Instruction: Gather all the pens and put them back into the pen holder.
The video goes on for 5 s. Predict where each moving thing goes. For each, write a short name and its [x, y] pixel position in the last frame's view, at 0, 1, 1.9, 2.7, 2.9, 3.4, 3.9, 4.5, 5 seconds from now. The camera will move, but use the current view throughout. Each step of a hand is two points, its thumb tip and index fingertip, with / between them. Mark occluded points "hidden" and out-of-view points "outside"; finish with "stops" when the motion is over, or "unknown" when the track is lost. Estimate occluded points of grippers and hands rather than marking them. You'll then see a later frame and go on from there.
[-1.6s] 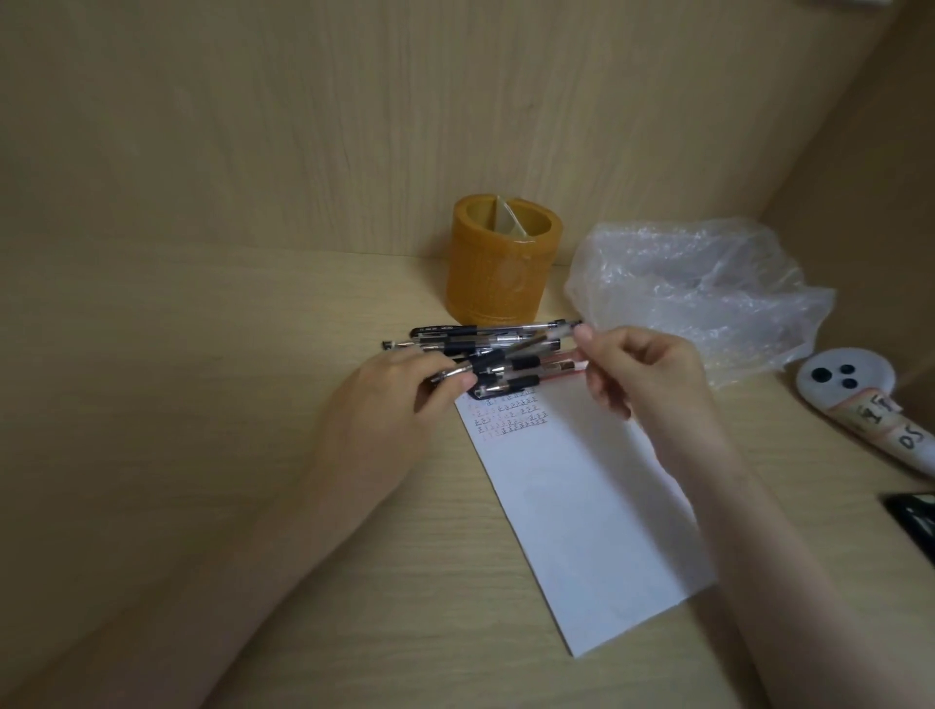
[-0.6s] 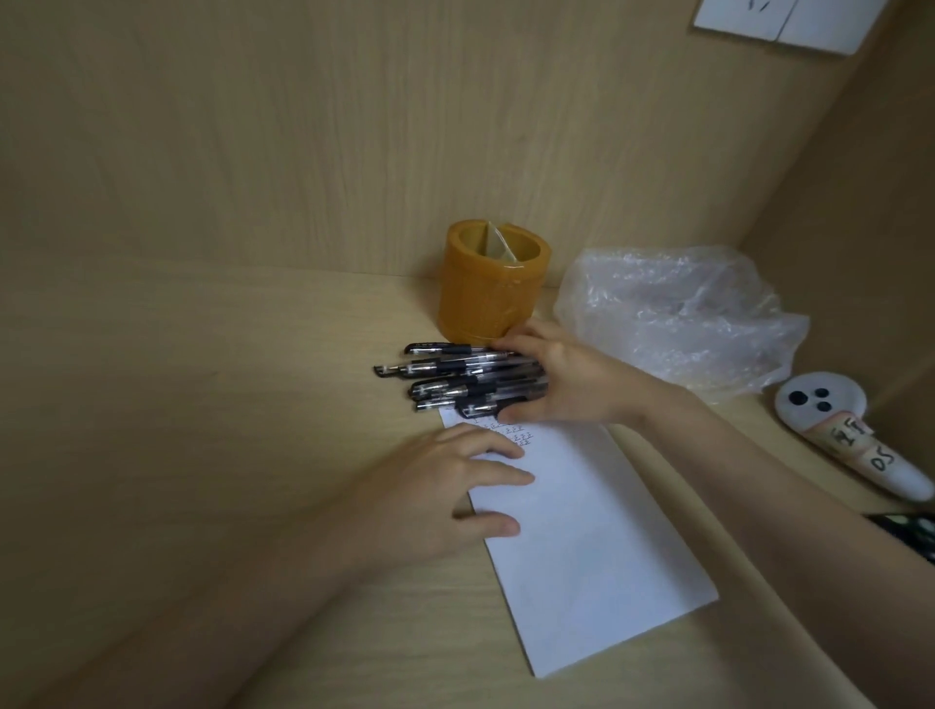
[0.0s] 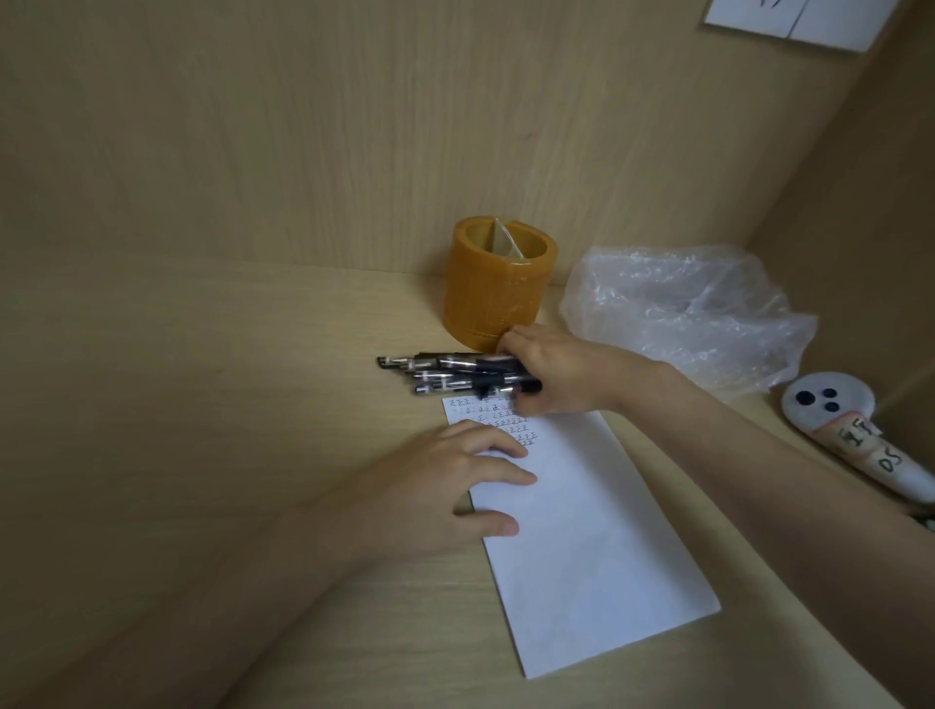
bunch of gel pens: [475, 374] [593, 275] [585, 427] [579, 405] [573, 411] [566, 410] [564, 412] [557, 415] [561, 408]
left hand: [525, 524]/[543, 472] [521, 504]/[541, 465] [676, 290]/[697, 315] [669, 312]/[655, 322] [637, 323]/[629, 328] [608, 344]/[626, 330] [599, 340]/[585, 318] [585, 337]/[596, 328] [503, 273]/[515, 232]
right hand: [509, 403]/[505, 370] [550, 333]/[548, 334] [517, 439]/[516, 425] [519, 423]/[524, 424] [519, 425]/[524, 425] [515, 428]/[535, 420] [513, 433]/[528, 413] [512, 433]/[532, 382] [522, 428]/[542, 373]

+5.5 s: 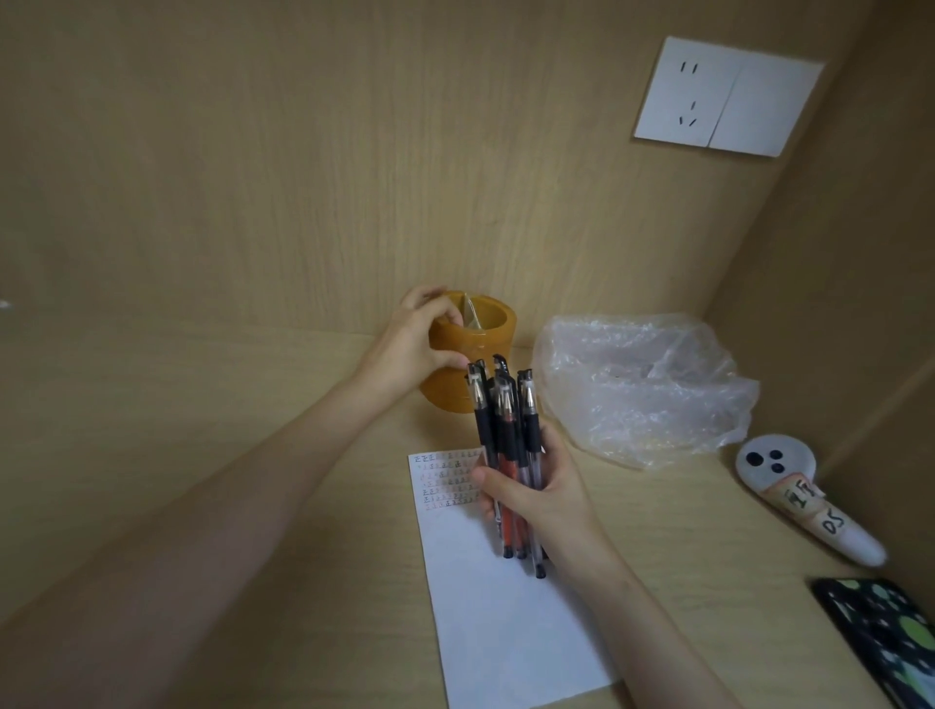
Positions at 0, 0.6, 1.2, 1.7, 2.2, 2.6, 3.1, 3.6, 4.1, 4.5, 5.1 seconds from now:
orange pen holder: [469, 349] [439, 446] [446, 463] stops
bunch of gel pens: [510, 460] [565, 429] [579, 413] [507, 292] [464, 313] [450, 295] [434, 290] [396, 269] [371, 281] [342, 280] [354, 288]
black gel pen: hidden hidden hidden hidden hidden hidden [452, 294] [487, 294] [489, 332] [440, 318] [391, 397]
black gel pen: hidden hidden hidden hidden hidden hidden hidden [449, 295] [423, 303] [396, 296] [407, 311]
left hand: [470, 362]/[462, 331] [445, 464]/[434, 416] [454, 504]/[442, 419] [503, 408]/[510, 351] [494, 407]/[510, 355] [483, 362]/[493, 338] [465, 353]/[480, 341] [438, 338]/[446, 351] [420, 344]/[430, 335] [405, 345]/[411, 356] [395, 357]/[417, 352]
right hand: [470, 476]/[492, 423] [519, 440]/[540, 397] [528, 428]/[545, 386] [460, 295]/[454, 310] [417, 323]/[412, 325] [407, 275]/[398, 286] [467, 246]/[402, 263] [503, 256]/[454, 321] [468, 315]/[471, 327] [429, 293]/[428, 312] [457, 265]/[432, 288]

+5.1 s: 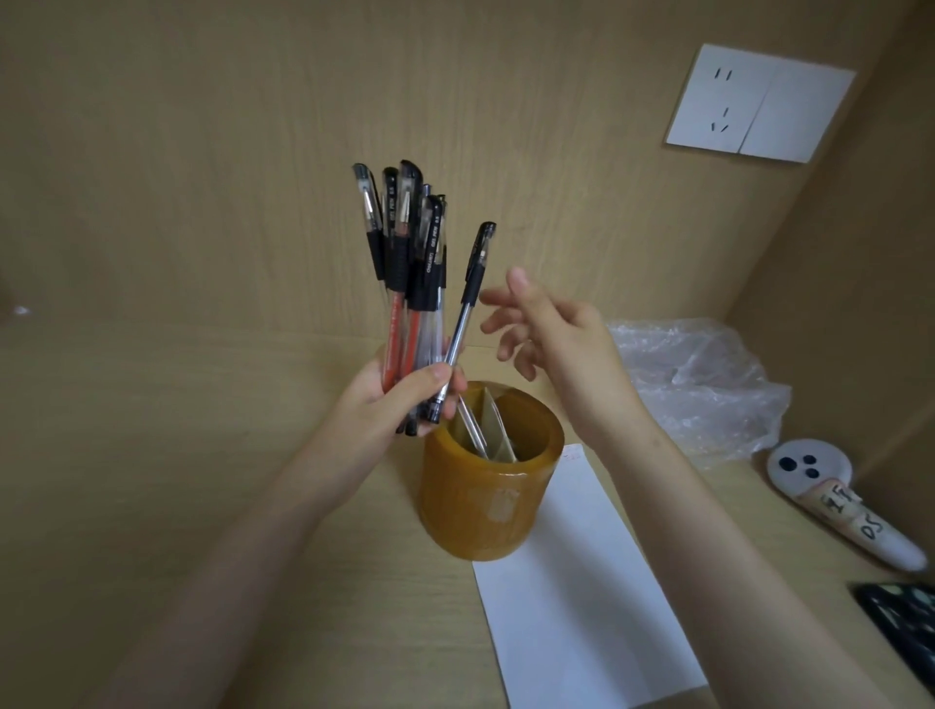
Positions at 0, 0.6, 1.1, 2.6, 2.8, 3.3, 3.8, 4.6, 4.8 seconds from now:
bunch of gel pens: [409, 298] [409, 301] [395, 296] [401, 303] [396, 301] [372, 293] [365, 290] [384, 300] [365, 295]
black gel pen: [462, 322] [462, 325] [493, 337] hidden hidden hidden hidden hidden hidden
grey retractable pen: hidden hidden hidden [461, 310] [487, 302] [450, 416] stops
black gel pen: hidden hidden hidden hidden hidden [415, 287] [507, 281] hidden hidden
black gel pen: hidden hidden hidden hidden hidden hidden hidden [436, 282] [497, 263]
left hand: [453, 368]/[469, 362] [454, 367]/[467, 361] [438, 361]/[458, 335] [445, 367]/[461, 338] [440, 355]/[453, 314] [421, 349]/[435, 308] [413, 341]/[431, 310] [422, 348]/[439, 311] [406, 342]/[427, 325]
right hand: [511, 275]/[482, 297] [485, 269]/[461, 291] [495, 288]/[508, 236] [468, 273]/[472, 246] [496, 245]/[505, 208] [470, 308]/[485, 266] [520, 235]/[557, 183] [439, 261]/[444, 244] [507, 234]/[515, 219]

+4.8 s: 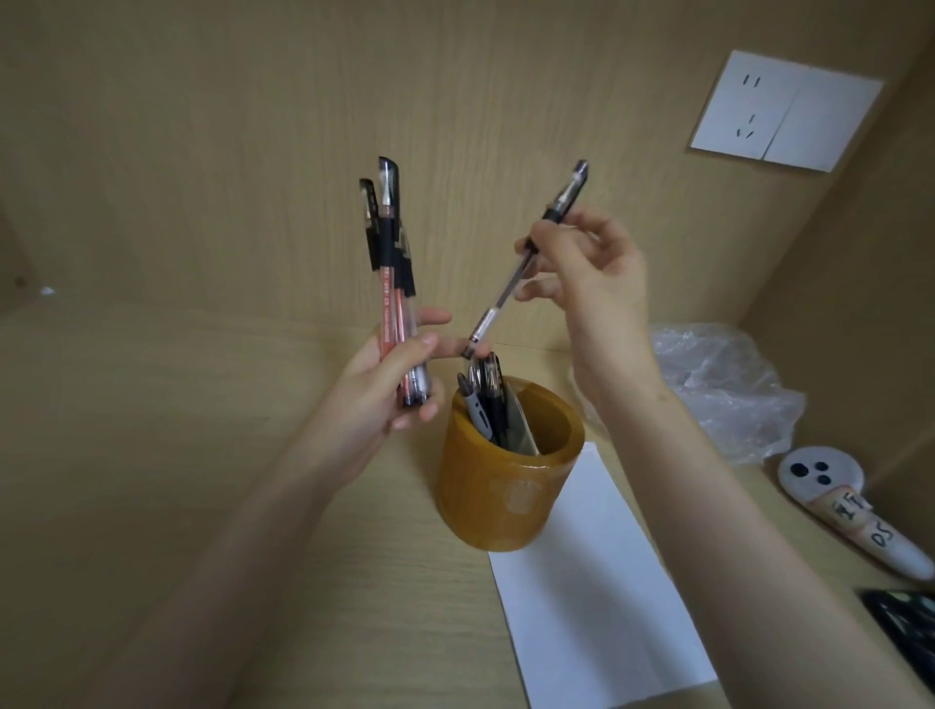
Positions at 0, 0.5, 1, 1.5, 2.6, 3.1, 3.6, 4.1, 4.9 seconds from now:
bunch of gel pens: [396, 287] [395, 292] [408, 300] [405, 299] [395, 290] [387, 287] [406, 287] [395, 290] [449, 288]
black gel pen: [526, 260] [533, 353] [505, 378] [514, 401] hidden hidden hidden hidden hidden
black gel pen: hidden [423, 305] [433, 312] [433, 313] [553, 261] [512, 386] [513, 392] hidden hidden
black gel pen: hidden hidden hidden hidden [426, 301] [435, 297] [470, 297] [521, 371] hidden
left hand: [435, 334]/[454, 318] [440, 338]/[468, 319] [451, 351]/[478, 332] [451, 351]/[480, 335] [431, 330]/[464, 321] [433, 327]/[456, 307] [443, 336]/[470, 321] [437, 333]/[465, 328] [474, 350]/[489, 359]
right hand: [538, 232]/[546, 217] [532, 327]/[518, 313] [482, 339]/[499, 319] [508, 355]/[500, 351] [578, 222]/[580, 214] [493, 357]/[493, 338] [482, 237]/[488, 192] [516, 321]/[515, 279] [504, 249]/[544, 205]

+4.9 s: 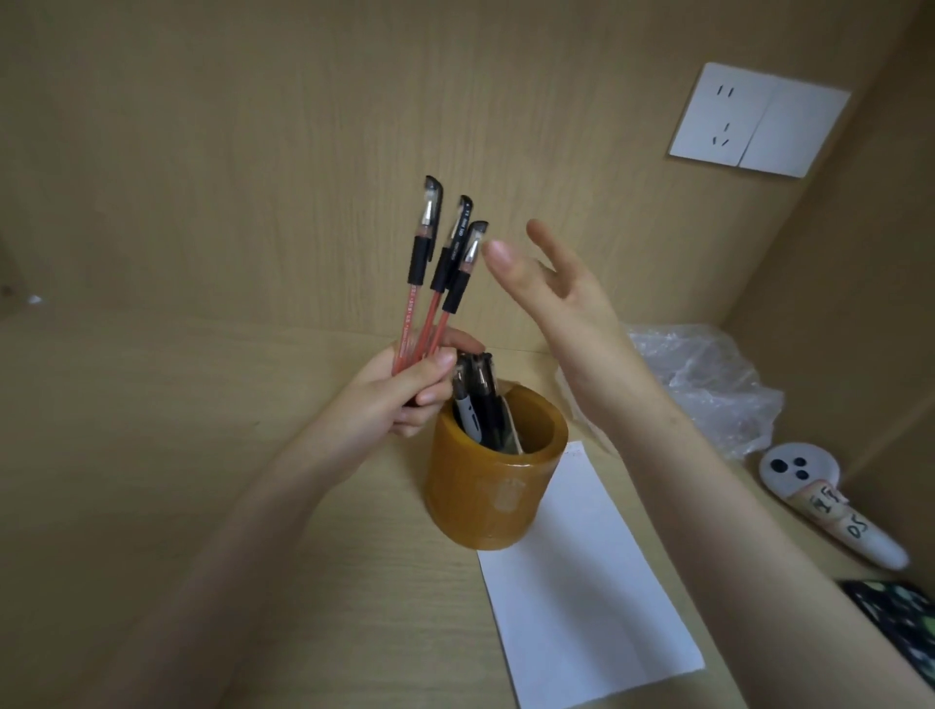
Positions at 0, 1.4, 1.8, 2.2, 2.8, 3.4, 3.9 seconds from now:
orange pen holder: [494, 468] [494, 468] [494, 468] [494, 468] [495, 467] [521, 390] [510, 392]
bunch of gel pens: [434, 292] [591, 341] [545, 397] [537, 401] stops
left hand: [459, 352]/[473, 361] [477, 357]/[500, 330] [483, 358]/[494, 315] [490, 356]/[452, 300] [449, 418]/[467, 390] [541, 617]/[538, 502] [509, 608]/[520, 516]
right hand: [485, 255]/[525, 212] [609, 270]/[609, 259] [522, 332]/[515, 339] [545, 321]/[525, 301] [495, 507]/[517, 389] [516, 403]/[541, 341] [506, 410]/[527, 340]

